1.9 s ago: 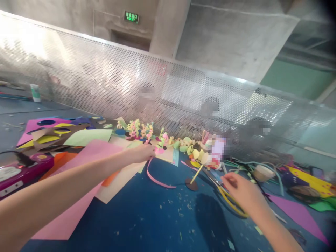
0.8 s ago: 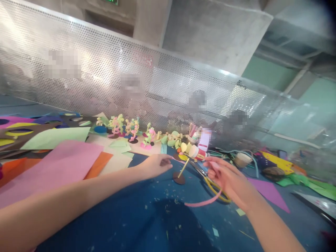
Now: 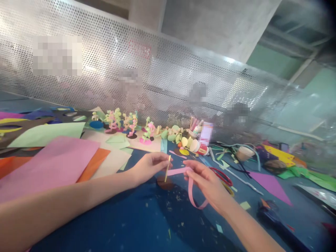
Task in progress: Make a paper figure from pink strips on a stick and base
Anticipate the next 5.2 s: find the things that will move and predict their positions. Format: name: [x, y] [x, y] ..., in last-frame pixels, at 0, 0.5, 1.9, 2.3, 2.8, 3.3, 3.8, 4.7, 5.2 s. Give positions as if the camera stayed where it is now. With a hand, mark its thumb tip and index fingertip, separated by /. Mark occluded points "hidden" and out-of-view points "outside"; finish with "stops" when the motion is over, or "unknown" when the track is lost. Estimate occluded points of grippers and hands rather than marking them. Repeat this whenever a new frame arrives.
pink paper strip: [191, 196] [186, 195] [172, 221] stops
dark blue glue gun: [274, 220] [274, 220] hidden [199, 187] [198, 188] [198, 187] [199, 187] [200, 187] [242, 196]
right hand: [189, 169]/[184, 165] [189, 201]/[186, 194] unknown

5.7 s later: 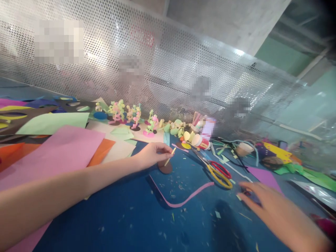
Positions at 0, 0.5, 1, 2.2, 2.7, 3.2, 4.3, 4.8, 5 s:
pink paper strip: [176, 206] [199, 186] [188, 180] [190, 178] [188, 178] [186, 184] [185, 183] [178, 185] [179, 185]
dark blue glue gun: [244, 190] [245, 198] stops
left hand: [173, 156]/[172, 156] [169, 155]/[169, 155] [168, 153]/[168, 154] [168, 154]/[169, 154] [168, 154]/[171, 152] [168, 153]/[171, 154] [169, 153]/[171, 156] [168, 152]/[167, 160] [167, 152]/[166, 160]

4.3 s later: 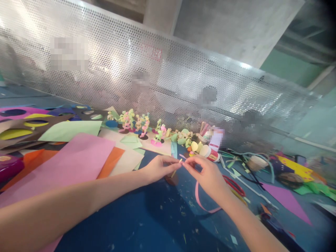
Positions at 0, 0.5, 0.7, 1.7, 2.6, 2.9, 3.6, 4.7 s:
pink paper strip: [198, 200] [191, 202] [192, 202] [190, 202] [200, 202] [200, 201] [207, 181] [189, 174]
stick on round brown base: [174, 173] [174, 173] [174, 173] [174, 172] [176, 171] [177, 168] [178, 161] [183, 171]
left hand: [181, 166]/[182, 169] [180, 164]/[178, 173] [179, 164]/[177, 173] [182, 165]/[177, 174] [175, 172]/[178, 172] [176, 170]/[178, 170] [178, 163]/[178, 166] [181, 171]/[182, 170]
right hand: [186, 163]/[186, 167] [184, 164]/[184, 162] [184, 163]/[182, 162] [185, 163]/[183, 163] [196, 184]/[200, 175] [197, 190]/[200, 182] [208, 184]/[205, 186] [193, 161]/[193, 166]

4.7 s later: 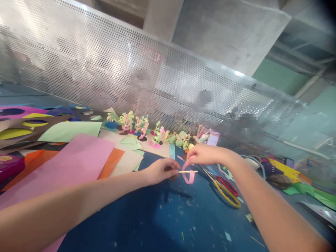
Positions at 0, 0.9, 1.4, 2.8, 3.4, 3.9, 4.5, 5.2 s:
pink paper strip: [188, 175] [180, 171] [179, 164] [184, 164] [182, 162] [181, 162] [180, 162] [178, 169]
stick on round brown base: [182, 172] [177, 163] stops
left hand: [180, 172]/[181, 171] [175, 163]/[181, 158] [175, 162]/[180, 157] [179, 166]/[182, 156] [179, 167]/[181, 158] [177, 164]/[178, 158] [177, 165]/[177, 165] [176, 164]/[176, 163]
right hand: [191, 163]/[191, 167] [183, 178]/[177, 173] [180, 168]/[179, 168] [183, 166]/[184, 169] [181, 166]/[181, 171] [182, 168]/[181, 170] [183, 169]/[181, 170] [180, 173]/[184, 173]

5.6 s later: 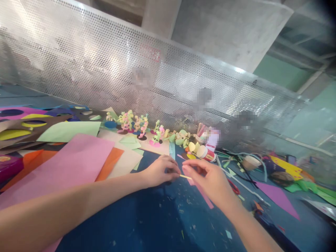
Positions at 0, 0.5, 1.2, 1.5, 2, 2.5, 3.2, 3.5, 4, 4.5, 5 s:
pink paper strip: [202, 193] [202, 164] [188, 160] [187, 161] [182, 161] [184, 159] [182, 168] [180, 163] [177, 159] [180, 168] [189, 159]
stick on round brown base: [181, 176] [182, 172] [178, 164] [180, 166] [181, 172] [177, 164] [179, 180] [187, 177] [192, 171] [193, 169] [185, 175]
left hand: [180, 176]/[181, 176] [181, 172]/[181, 177] [179, 167]/[177, 168] [180, 169]/[180, 171] [181, 175]/[181, 175] [177, 167]/[177, 167] [176, 167]/[174, 149] [170, 155]/[171, 145] [165, 155]/[167, 141] [156, 136]/[169, 147] [184, 161]/[184, 161]
right hand: [188, 167]/[184, 165] [206, 156]/[202, 156] [200, 158]/[197, 152] [192, 166]/[189, 162] [186, 171]/[180, 160] [187, 167]/[191, 166] [181, 176]/[176, 173] [187, 173]/[182, 171] [193, 168]/[188, 166] [194, 165]/[190, 163] [186, 169]/[182, 167]

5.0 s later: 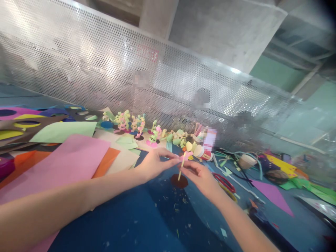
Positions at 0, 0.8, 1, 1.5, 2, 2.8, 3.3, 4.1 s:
pink paper strip: [184, 158] [189, 174] [188, 181] [191, 179] [188, 182] [192, 182] [190, 172] [191, 172]
stick on round brown base: [180, 174] [174, 167] [178, 165] [178, 164] [178, 166] [177, 169] [171, 167] [173, 168]
left hand: [179, 160]/[179, 161] [179, 164]/[178, 165] [179, 164]/[179, 166] [178, 165]/[183, 162] [176, 166]/[183, 164] [177, 171]/[179, 175] [174, 167]/[176, 167] [175, 169]/[177, 168]
right hand: [181, 168]/[177, 166] [187, 164]/[186, 156] [186, 165]/[185, 159] [186, 164]/[184, 162] [184, 165]/[183, 166] [185, 164]/[184, 164] [194, 159]/[193, 155] [201, 164]/[200, 167]

